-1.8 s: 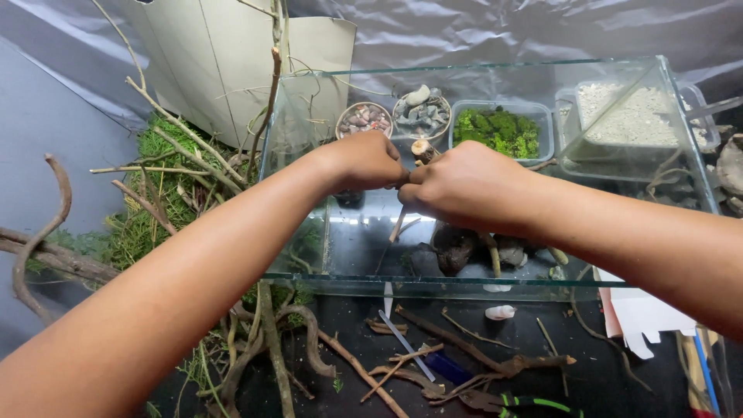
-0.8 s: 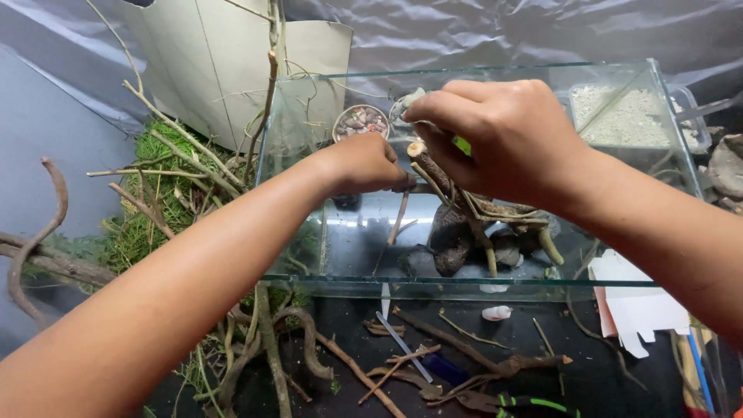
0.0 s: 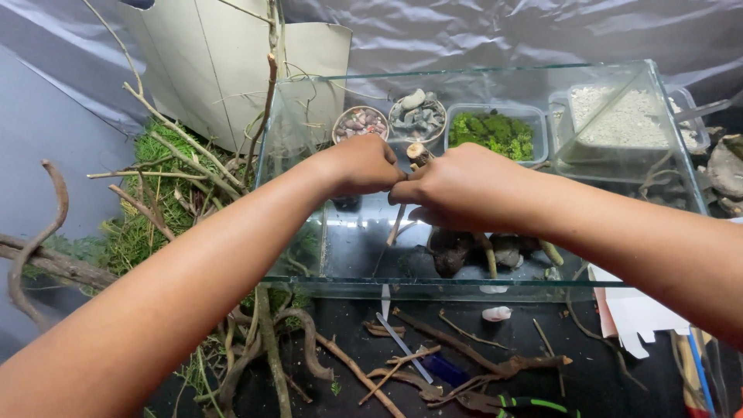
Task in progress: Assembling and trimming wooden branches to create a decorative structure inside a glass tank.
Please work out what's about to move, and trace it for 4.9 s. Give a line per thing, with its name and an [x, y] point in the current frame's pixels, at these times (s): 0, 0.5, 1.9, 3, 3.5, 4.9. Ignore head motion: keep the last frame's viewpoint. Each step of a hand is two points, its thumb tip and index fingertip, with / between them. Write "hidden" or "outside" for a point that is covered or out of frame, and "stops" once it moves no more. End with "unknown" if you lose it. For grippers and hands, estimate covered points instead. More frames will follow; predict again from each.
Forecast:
short thin brown twig: [398, 217] [394, 219] [442, 349] [460, 358] [468, 372] [422, 354]
green and black cutting pliers: [503, 405] [503, 405] [506, 403] [500, 377] [497, 384] outside
left hand: [394, 190]/[396, 192] [400, 166]/[392, 179] [432, 405]/[442, 343] [458, 413]/[478, 363] outside/[483, 388] [433, 410]/[437, 355]
right hand: [419, 208]/[407, 202] [413, 210]/[406, 211] outside/[520, 391] [507, 412]/[488, 367] outside/[503, 391] outside/[499, 394]

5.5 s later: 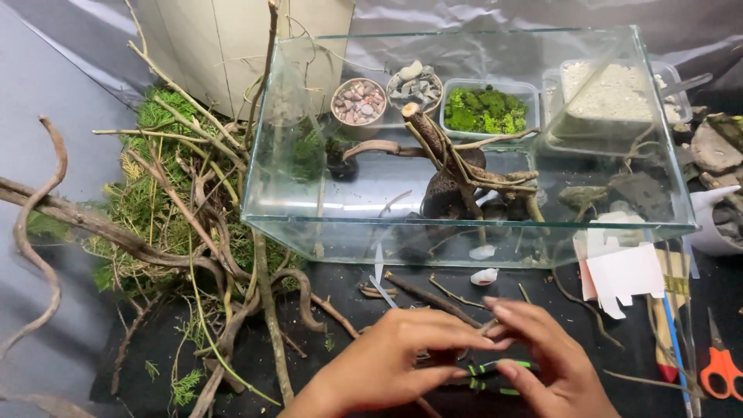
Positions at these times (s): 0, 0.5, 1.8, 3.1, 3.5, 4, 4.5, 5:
short thin brown twig: [484, 330] [361, 293] [380, 149] hidden hidden hidden hidden hidden
left hand: [465, 373]/[489, 344] [408, 298]/[398, 270] [389, 158]/[382, 142] [418, 159]/[396, 142] [420, 159]/[399, 144] [421, 157]/[398, 139] stops
right hand: [499, 362]/[490, 320] [490, 355]/[487, 349] [476, 76]/[483, 71] [447, 137]/[430, 133] [448, 132]/[429, 133] [454, 130]/[432, 135] stops

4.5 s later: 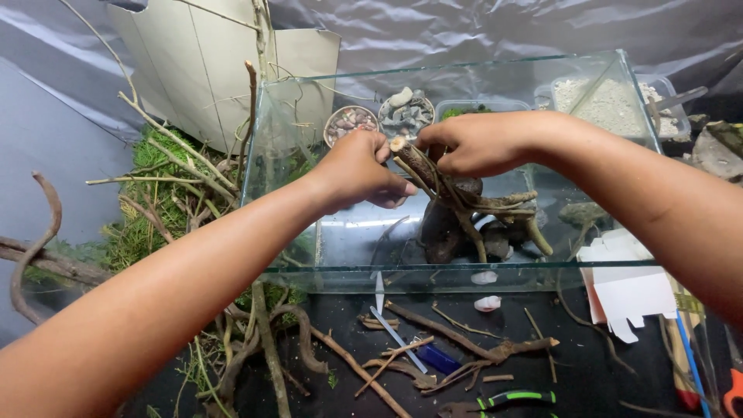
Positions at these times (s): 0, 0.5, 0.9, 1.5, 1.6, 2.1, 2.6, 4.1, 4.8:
left hand: [416, 189]/[388, 168] [417, 191]/[387, 172] [414, 192]/[388, 174] [414, 189]/[389, 172] [415, 189]/[390, 171] [414, 190]/[388, 172] [413, 186]/[386, 170] [401, 197]/[393, 220] [353, 128]/[355, 149]
right hand: [448, 162]/[422, 162] [447, 164]/[422, 162] [429, 187]/[416, 170] [431, 191]/[410, 176] [432, 189]/[409, 181] [431, 185]/[407, 188] [435, 185]/[412, 187] [430, 177]/[421, 185] [431, 174]/[425, 186]

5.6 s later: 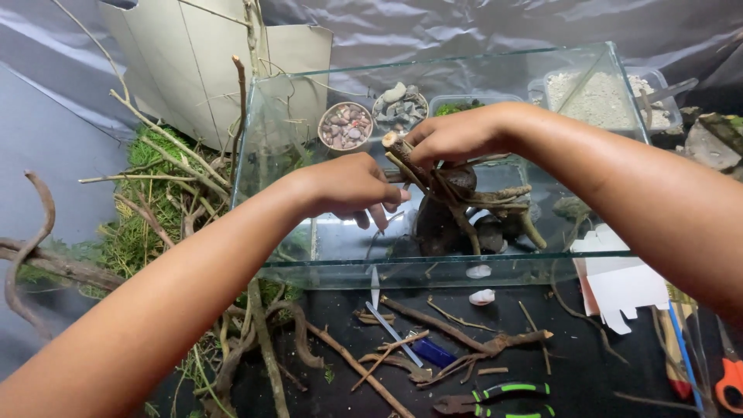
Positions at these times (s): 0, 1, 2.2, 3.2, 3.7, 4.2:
left hand: [398, 202]/[395, 214] [374, 196]/[373, 205] [384, 186]/[376, 197] [386, 183]/[379, 196] [383, 189]/[376, 200] [375, 199]/[372, 207]
right hand: [418, 171]/[416, 180] [424, 159]/[393, 157] [414, 173]/[375, 141] [406, 164]/[376, 143] stops

